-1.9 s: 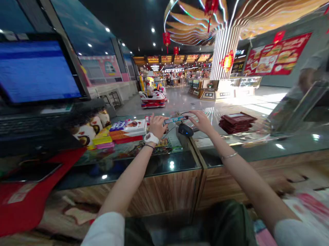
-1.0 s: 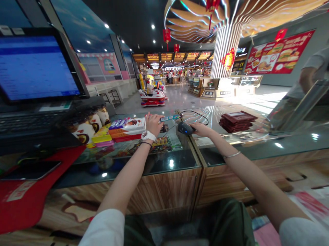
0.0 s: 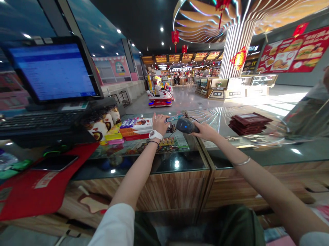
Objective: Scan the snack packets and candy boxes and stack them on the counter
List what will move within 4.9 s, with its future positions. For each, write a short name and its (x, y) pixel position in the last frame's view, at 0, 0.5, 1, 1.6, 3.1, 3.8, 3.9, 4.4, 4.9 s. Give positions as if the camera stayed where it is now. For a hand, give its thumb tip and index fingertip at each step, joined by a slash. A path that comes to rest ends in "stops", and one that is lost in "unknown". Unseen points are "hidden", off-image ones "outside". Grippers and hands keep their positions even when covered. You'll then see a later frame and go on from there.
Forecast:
dark gray barcode scanner: (188, 126) (187, 125) (187, 126) (201, 126) (203, 127) stops
slim blue candy box: (174, 118) (174, 119) (173, 118) (175, 118) (177, 118) (168, 125) stops
left hand: (168, 121)/(170, 119) (168, 122)/(170, 119) (168, 121)/(170, 119) (169, 121)/(170, 119) (169, 123)/(171, 120) (170, 132)/(169, 125) (169, 132)/(168, 125) stops
right hand: (189, 134)/(189, 128) (189, 133)/(191, 128) (192, 134)/(189, 125) (207, 128)/(199, 123) (184, 123)/(183, 116) (173, 128)/(170, 123) (172, 129)/(169, 122) (168, 134)/(176, 113) (174, 134)/(173, 119)

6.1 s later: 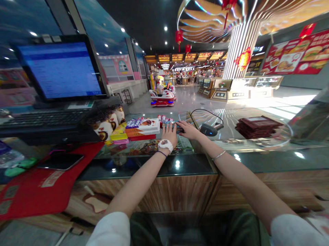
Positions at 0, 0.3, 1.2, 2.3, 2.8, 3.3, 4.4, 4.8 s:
dark red snack packet: (260, 122) (260, 122) (260, 122) (260, 122) (261, 120) (259, 119) (244, 123) (210, 131)
left hand: (175, 134)/(175, 125) (175, 134)/(175, 124) (178, 139)/(175, 128) (192, 135)/(190, 123) (232, 138)/(232, 125) (255, 133)/(249, 115) (233, 132)/(236, 130) (203, 144)/(199, 135)
right hand: (180, 134)/(175, 122) (180, 134)/(175, 122) (179, 132)/(176, 121) (199, 127)/(196, 113) (252, 130)/(258, 117) (263, 128)/(273, 112) (247, 132)/(244, 135) (216, 140)/(214, 144)

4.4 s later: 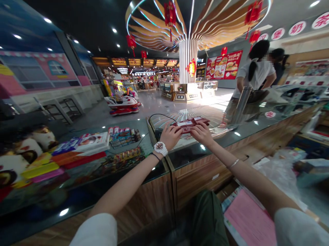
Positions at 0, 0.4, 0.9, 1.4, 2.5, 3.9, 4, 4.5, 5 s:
dark gray barcode scanner: (159, 134) (159, 134) (159, 134) (159, 134) (166, 134) (158, 138) (158, 139) (158, 139) (160, 142)
dark red snack packet: (186, 126) (161, 139) (144, 145) (139, 142) (139, 139) (136, 141) stops
left hand: (181, 135)/(183, 132) (159, 152)/(154, 144) (143, 157)/(141, 149) (136, 153)/(137, 144) stops
right hand: (191, 132)/(190, 134) (168, 145)/(168, 149) (152, 154)/(148, 151) (149, 147)/(140, 141) (176, 138)/(165, 131) (164, 145)/(162, 138) (164, 145)/(162, 138) (164, 145)/(162, 139) (166, 145)/(159, 138)

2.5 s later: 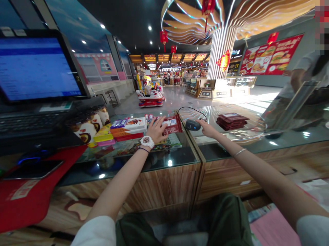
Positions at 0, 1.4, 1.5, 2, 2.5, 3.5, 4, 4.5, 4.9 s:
dark gray barcode scanner: (194, 125) (188, 127) (188, 127) (188, 127) (188, 131) (197, 128) stops
dark red snack packet: (171, 124) (168, 126) (168, 126) (168, 126) (168, 126) (171, 128) (170, 133) (152, 147) (137, 154)
left hand: (167, 135)/(168, 128) (165, 135)/(166, 128) (165, 135)/(166, 128) (165, 135)/(166, 128) (165, 135)/(166, 128) (167, 137)/(168, 130) (166, 142)/(167, 134) (149, 159)/(150, 148) (134, 166)/(135, 154)
right hand: (204, 130)/(194, 121) (192, 134)/(191, 128) (192, 134)/(191, 128) (192, 134)/(190, 128) (194, 134)/(188, 127) (204, 132)/(195, 125) (182, 140)/(177, 126) (160, 156)/(154, 146) (143, 163)/(139, 157)

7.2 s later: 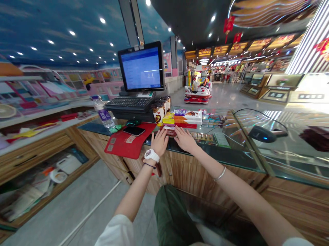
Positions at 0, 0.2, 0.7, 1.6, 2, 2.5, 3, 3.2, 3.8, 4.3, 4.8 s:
dark red snack packet: (319, 133) (319, 133) (319, 133) outside outside outside outside outside (328, 120) (267, 114) (233, 112)
left hand: (167, 137)/(168, 130) (182, 136)/(183, 129) (231, 142)/(231, 133) (314, 144)/(323, 127) (326, 144)/(320, 121) (327, 136)/(317, 127) outside/(316, 121) outside/(320, 123) (315, 132)/(315, 121) (259, 126)/(259, 116) (228, 121)/(230, 114)
right hand: (176, 138)/(173, 128) (188, 138)/(185, 127) (238, 142)/(236, 128) outside outside outside outside outside (324, 133)/outside (265, 126)/(269, 110) (234, 121)/(238, 102)

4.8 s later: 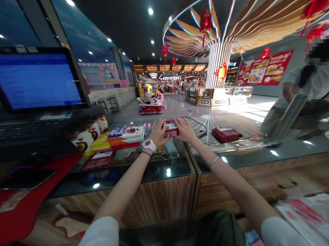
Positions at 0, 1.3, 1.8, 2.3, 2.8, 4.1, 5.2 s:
dark gray barcode scanner: (198, 135) (194, 138) (190, 136) (186, 126) (183, 133) (193, 139) (194, 141)
dark red snack packet: (171, 128) (169, 128) (168, 129) (167, 129) (167, 128) (169, 130) (160, 140)
left hand: (169, 136)/(169, 129) (166, 137)/(167, 131) (164, 137)/(165, 131) (164, 137)/(165, 131) (163, 137)/(164, 132) (165, 138)/(166, 132) (156, 149)/(157, 143)
right hand: (174, 135)/(172, 118) (205, 136)/(195, 127) (197, 138)/(190, 131) (187, 134)/(187, 128) (188, 140)/(186, 134) (200, 141)/(191, 135) (172, 148)/(166, 138)

